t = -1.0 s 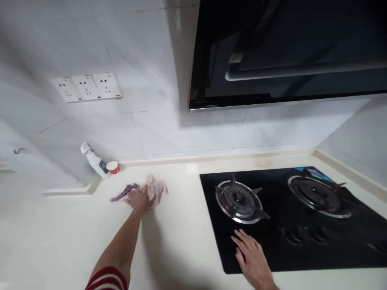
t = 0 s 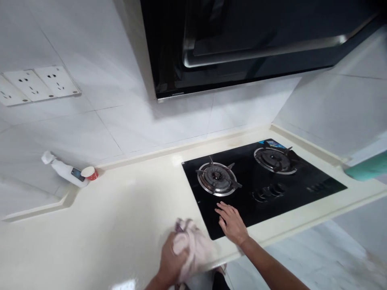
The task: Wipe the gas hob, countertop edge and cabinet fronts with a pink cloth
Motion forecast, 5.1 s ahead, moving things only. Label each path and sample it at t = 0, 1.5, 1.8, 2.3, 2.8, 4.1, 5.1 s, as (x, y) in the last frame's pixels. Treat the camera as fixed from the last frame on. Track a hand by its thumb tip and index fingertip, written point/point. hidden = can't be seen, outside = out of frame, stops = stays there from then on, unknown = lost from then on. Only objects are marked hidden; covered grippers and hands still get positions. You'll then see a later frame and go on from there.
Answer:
pink cloth: (190, 248) (200, 230) (202, 235) (230, 216) (190, 245) (128, 283) (104, 239)
left hand: (189, 249)/(187, 235) (158, 236)/(158, 224) (159, 238)/(157, 227) (159, 238)/(157, 227) (150, 244)/(154, 233) (99, 280)/(100, 265) (94, 287)/(89, 274)
right hand: (222, 218)/(214, 211) (194, 235)/(194, 218) (203, 230)/(203, 228) (216, 217)/(219, 205) (187, 263)/(186, 241) outside/(126, 288) (97, 257)/(99, 240)

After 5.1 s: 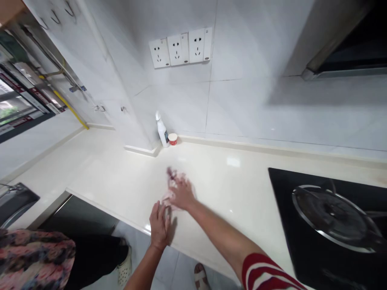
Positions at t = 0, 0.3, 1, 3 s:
pink cloth: (175, 189) (176, 220) (214, 216) outside
left hand: (166, 217)/(165, 206) (166, 216)/(162, 205) (169, 213)/(169, 209) (288, 250)/(273, 235)
right hand: (170, 199)/(172, 188) (177, 235)/(174, 217) (207, 232)/(210, 215) outside

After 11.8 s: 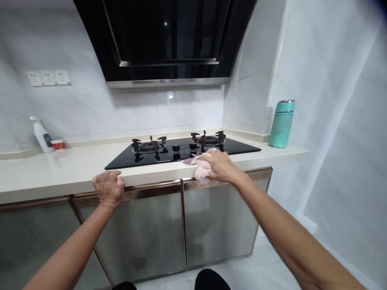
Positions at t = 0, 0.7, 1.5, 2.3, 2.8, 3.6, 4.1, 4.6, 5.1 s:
pink cloth: (204, 166) (155, 186) (150, 179) (138, 182) (179, 177) (78, 187) (137, 181) (141, 181) (75, 192)
left hand: (119, 177)/(120, 175) (169, 190)/(163, 159) (154, 188)/(153, 171) (145, 193)/(140, 171) (175, 186)/(177, 168) (90, 175)/(82, 174) (146, 174)/(137, 172) (137, 179)/(135, 172) (77, 183)/(74, 180)
right hand: (206, 173)/(200, 160) (153, 189)/(142, 164) (204, 171)/(202, 166) (199, 170)/(200, 166) (202, 172)/(201, 166) (199, 169)/(200, 166) (198, 168)/(200, 166) (200, 172)/(200, 165) (198, 169)/(199, 165)

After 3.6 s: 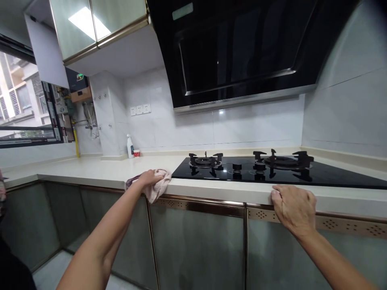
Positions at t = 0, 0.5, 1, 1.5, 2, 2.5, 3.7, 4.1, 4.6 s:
pink cloth: (154, 184) (199, 190) (202, 191) (152, 187) (235, 194) (281, 245) (306, 195) outside (221, 210)
left hand: (162, 177)/(156, 175) (208, 185)/(198, 181) (200, 188)/(196, 181) (155, 181)/(152, 178) (248, 196)/(238, 185) (291, 235)/(270, 208) (187, 181)/(185, 179) stops
right hand: (273, 193)/(273, 188) (271, 191)/(272, 189) (274, 197)/(273, 188) (271, 192)/(271, 188) (274, 191)/(269, 188) (287, 246)/(317, 221) (303, 188)/(308, 172) (380, 191)/outside (218, 219)/(212, 212)

